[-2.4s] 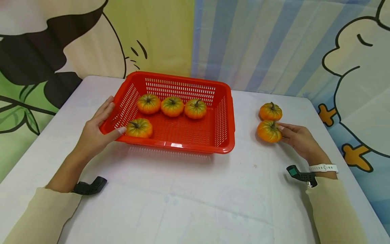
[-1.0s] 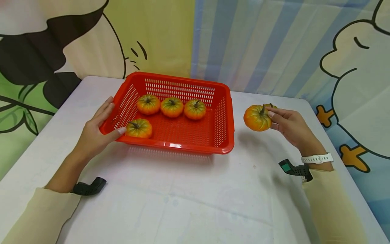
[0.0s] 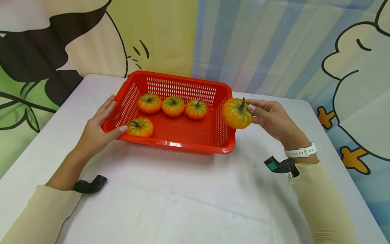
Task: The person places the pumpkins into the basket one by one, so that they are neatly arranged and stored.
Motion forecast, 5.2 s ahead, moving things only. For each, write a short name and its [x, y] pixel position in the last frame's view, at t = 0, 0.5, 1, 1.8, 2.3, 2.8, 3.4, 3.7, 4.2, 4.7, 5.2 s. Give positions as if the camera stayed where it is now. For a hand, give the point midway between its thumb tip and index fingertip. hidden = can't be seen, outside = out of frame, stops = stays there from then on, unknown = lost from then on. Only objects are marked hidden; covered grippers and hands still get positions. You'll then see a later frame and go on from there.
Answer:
small orange pumpkin: [238, 114] [225, 113] [211, 108] [191, 107] [179, 109] [173, 113] [178, 131] [180, 132] [181, 132] [179, 133] [175, 133]
right hand: [243, 104] [231, 103] [216, 97] [194, 95] [182, 98] [174, 103] [174, 123] [176, 124] stops

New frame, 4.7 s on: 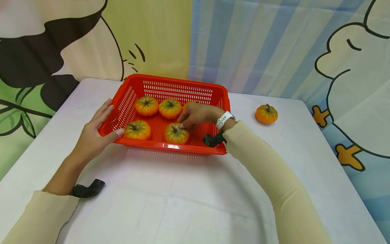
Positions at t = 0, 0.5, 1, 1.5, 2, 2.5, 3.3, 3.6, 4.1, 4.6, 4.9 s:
small orange pumpkin: [176, 134] [172, 135] [163, 134] stops
right hand: [176, 126] [176, 126] [170, 127] [171, 121] [176, 115] [182, 105] [212, 96] [220, 96] [234, 94] [252, 96] [263, 97]

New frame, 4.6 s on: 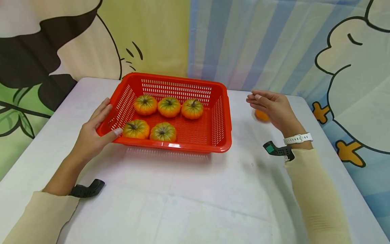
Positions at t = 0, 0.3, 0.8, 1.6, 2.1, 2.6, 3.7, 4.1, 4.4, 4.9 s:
small orange pumpkin: [264, 113] [264, 113] [264, 113] [264, 113] [265, 112] [265, 112] [253, 101] [248, 98] [244, 90] [226, 92]
right hand: [251, 94] [262, 95] [277, 96] [278, 105] [273, 109] [272, 109] [261, 98] [256, 93] [252, 85] [234, 87]

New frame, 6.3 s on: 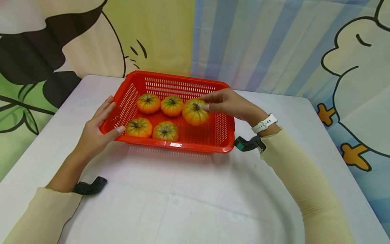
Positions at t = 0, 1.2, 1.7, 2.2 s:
small orange pumpkin: [196, 113] [191, 130] stops
right hand: [200, 104] [191, 121] [191, 124] [190, 120]

